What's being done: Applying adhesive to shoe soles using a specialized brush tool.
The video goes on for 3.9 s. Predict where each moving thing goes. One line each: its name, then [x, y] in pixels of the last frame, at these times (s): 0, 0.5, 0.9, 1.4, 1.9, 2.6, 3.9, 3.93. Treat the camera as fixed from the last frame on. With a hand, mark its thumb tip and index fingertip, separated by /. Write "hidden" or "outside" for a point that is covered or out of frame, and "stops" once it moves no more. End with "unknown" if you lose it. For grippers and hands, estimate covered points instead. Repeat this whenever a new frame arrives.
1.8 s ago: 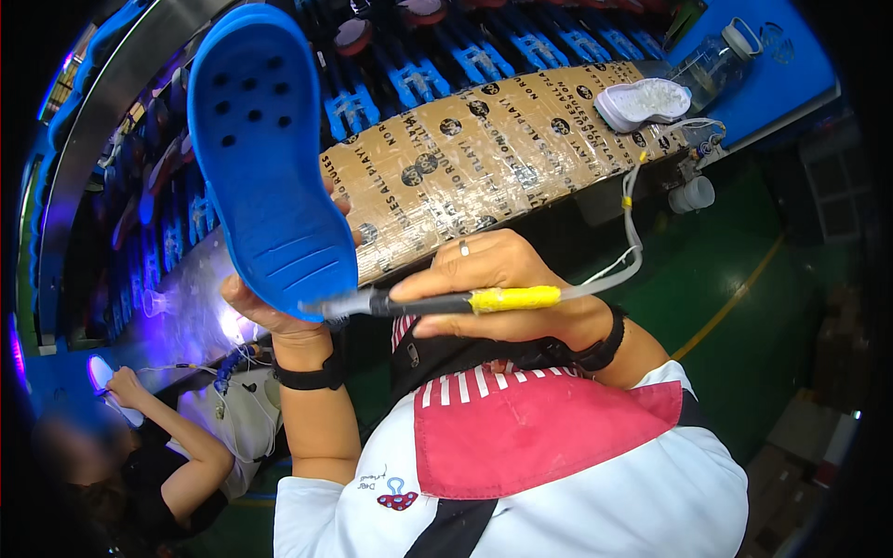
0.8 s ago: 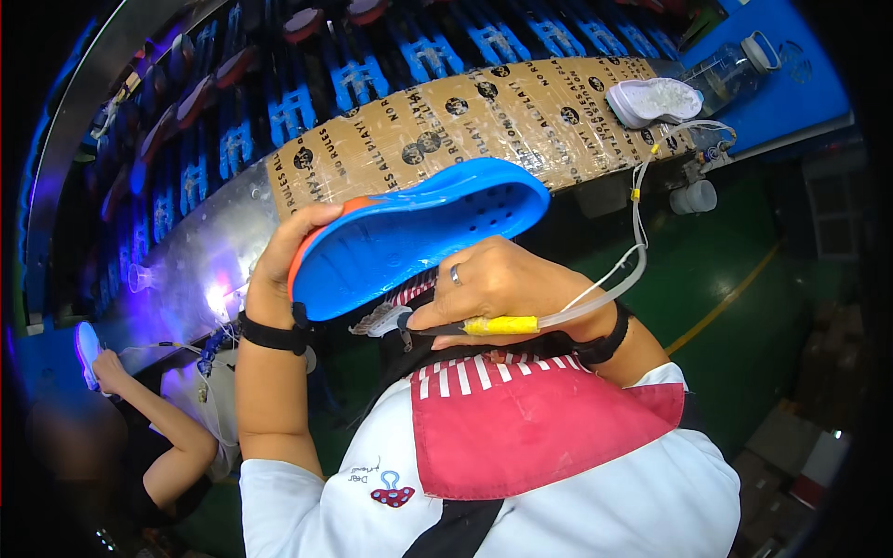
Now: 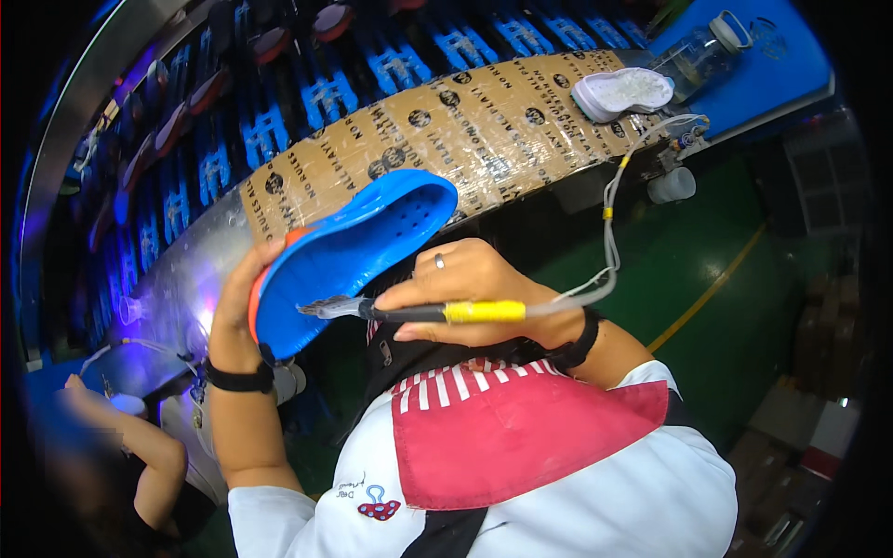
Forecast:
glue brush with yellow-taped handle: [416, 311] [469, 235] [610, 197] [652, 220] [638, 212] [597, 215] [626, 109] [620, 105]
blue shoe sole with orange trim: [349, 258] [370, 206] outside hidden hidden hidden hidden hidden
left hand: [280, 239]/[317, 229] [299, 219]/[341, 188] outside unknown
right hand: [406, 332]/[392, 304] [454, 242]/[459, 206] [599, 208]/[604, 184] [645, 223]/[646, 204] [629, 216]/[628, 198] [589, 225]/[586, 201] [617, 113]/[607, 94] [612, 111]/[601, 92]

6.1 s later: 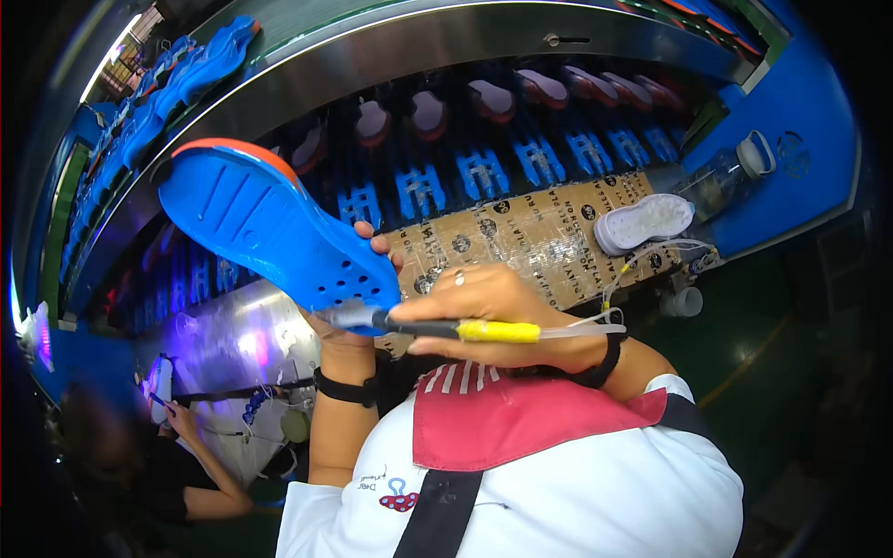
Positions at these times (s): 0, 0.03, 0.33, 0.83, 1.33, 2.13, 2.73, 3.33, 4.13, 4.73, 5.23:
glue brush with yellow-taped handle: [430, 328] [426, 338] [424, 350] [425, 380] [429, 379] [453, 352] [383, 322] [365, 406] [390, 395] [404, 390] [404, 401]
blue shoe sole with orange trim: [276, 234] [277, 234] [299, 229] [397, 301] [391, 333] [345, 332] [356, 310] [309, 298] [239, 310] [273, 277] [391, 305]
left hand: [285, 290]/[337, 224] [281, 290]/[339, 225] [283, 289]/[357, 246] [361, 301]/[385, 308] [363, 319]/[375, 334] [310, 331]/[355, 308] [315, 342]/[358, 284] [290, 349]/[333, 263] [232, 357]/[249, 261] [232, 334]/[285, 249] [325, 284]/[372, 274]
right hand: [418, 360]/[398, 322] [417, 364]/[396, 328] [416, 375]/[397, 349] [425, 395]/[403, 381] [431, 398]/[413, 380] [453, 368]/[436, 345] [365, 316]/[365, 303] [352, 396]/[338, 381] [385, 417]/[357, 389] [397, 409]/[372, 396] [409, 408]/[385, 405]

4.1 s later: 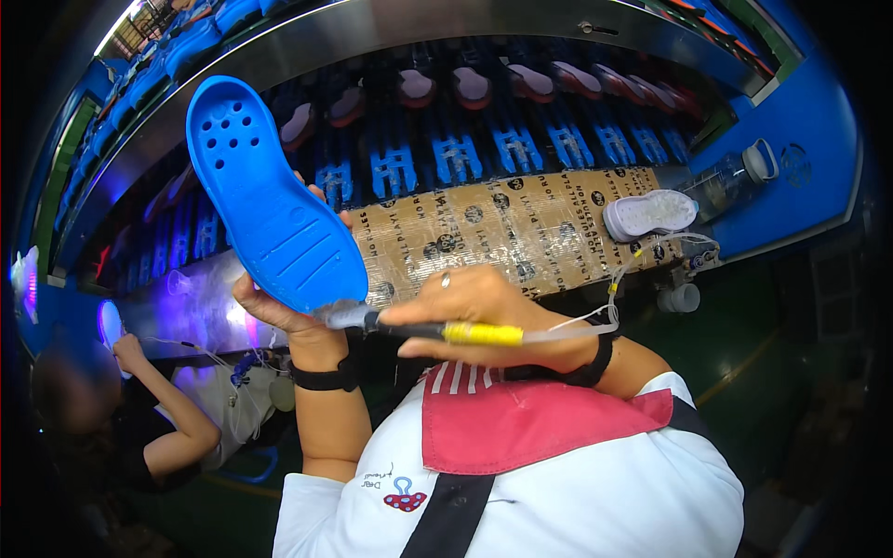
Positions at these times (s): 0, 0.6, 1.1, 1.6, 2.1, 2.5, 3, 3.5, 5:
glue brush with yellow-taped handle: [419, 328] [434, 322] [430, 339] [450, 327] [489, 252] [593, 248] [675, 294] [631, 274] [618, 219]
blue shoe sole with orange trim: [272, 202] [318, 174] [430, 231] [419, 248] [435, 235] [491, 144] outside stops
blue shoe sole with orange trim: hidden hidden hidden hidden hidden outside outside outside [487, 137]
left hand: [240, 277]/[275, 181] [246, 250]/[315, 175] [353, 214]/[401, 212] [357, 214]/[393, 223] [360, 219]/[406, 220] [407, 137]/[461, 135] outside outside [424, 169]/[490, 170]
right hand: [408, 354]/[384, 317] [423, 346]/[400, 325] [433, 350]/[409, 342] [449, 338]/[433, 327] [475, 269]/[471, 243] [574, 263]/[583, 232] [664, 298]/[673, 277] [620, 285]/[627, 259] [606, 223]/[604, 197]

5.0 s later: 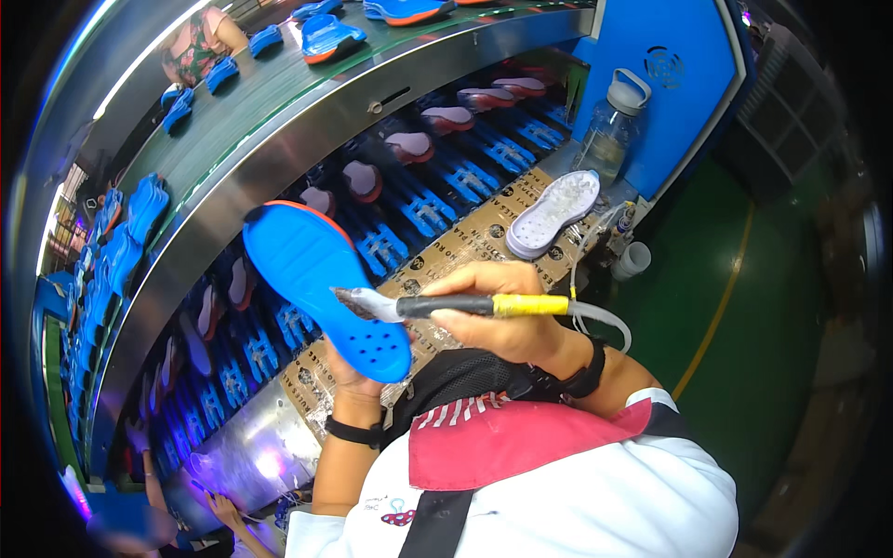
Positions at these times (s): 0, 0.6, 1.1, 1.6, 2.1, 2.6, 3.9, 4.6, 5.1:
glue brush with yellow-taped handle: [449, 304] [395, 381] [377, 395] [370, 442] [377, 435] [391, 437] [445, 384] [413, 390] [436, 367]
blue shoe sole with orange trim: [324, 289] [340, 328] [311, 347] [255, 377] [246, 362] [347, 361] [287, 375] [301, 369] [300, 391]
left hand: [313, 316]/[362, 289] [351, 369]/[383, 337] [324, 388]/[355, 354] [272, 400]/[311, 349] [258, 398]/[311, 353] [317, 372]/[343, 369] [281, 383]/[319, 361] [295, 387]/[315, 358] [281, 414]/[318, 376]
right hand: [437, 317]/[427, 293] [380, 379]/[370, 359] [369, 408]/[353, 394] [367, 455]/[343, 434] [380, 450]/[360, 433] [396, 446]/[388, 439] [427, 369]/[371, 363] [408, 383]/[338, 353] [425, 366]/[364, 332]

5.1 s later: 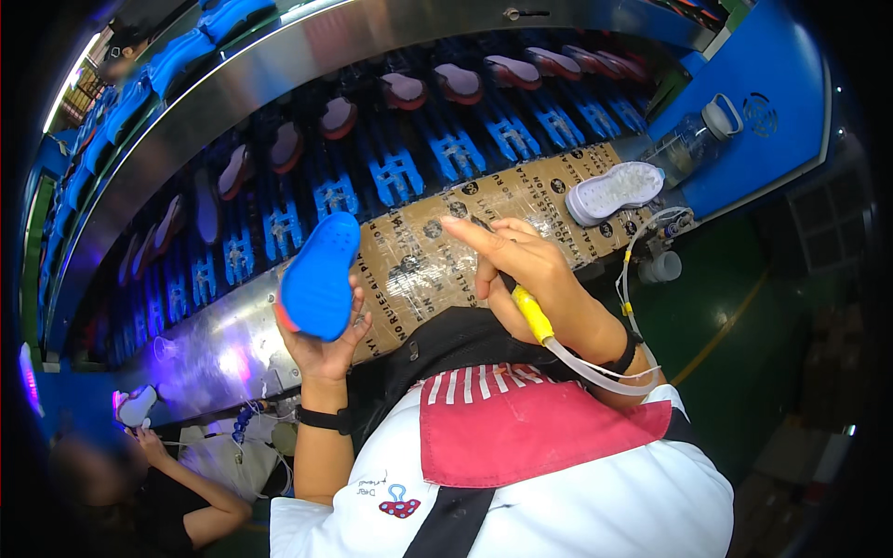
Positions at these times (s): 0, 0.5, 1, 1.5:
glue brush with yellow-taped handle: [513, 283] [508, 292] [491, 257] [429, 280]
blue shoe sole with orange trim: [321, 276] [339, 278] [338, 264] [322, 227]
left hand: [281, 302]/[335, 269] [303, 314]/[330, 291] [303, 289]/[345, 266] [276, 284]/[322, 227]
right hand: [491, 281]/[454, 217] [491, 292]/[446, 242] [468, 276]/[472, 230] [401, 295]/[404, 264]

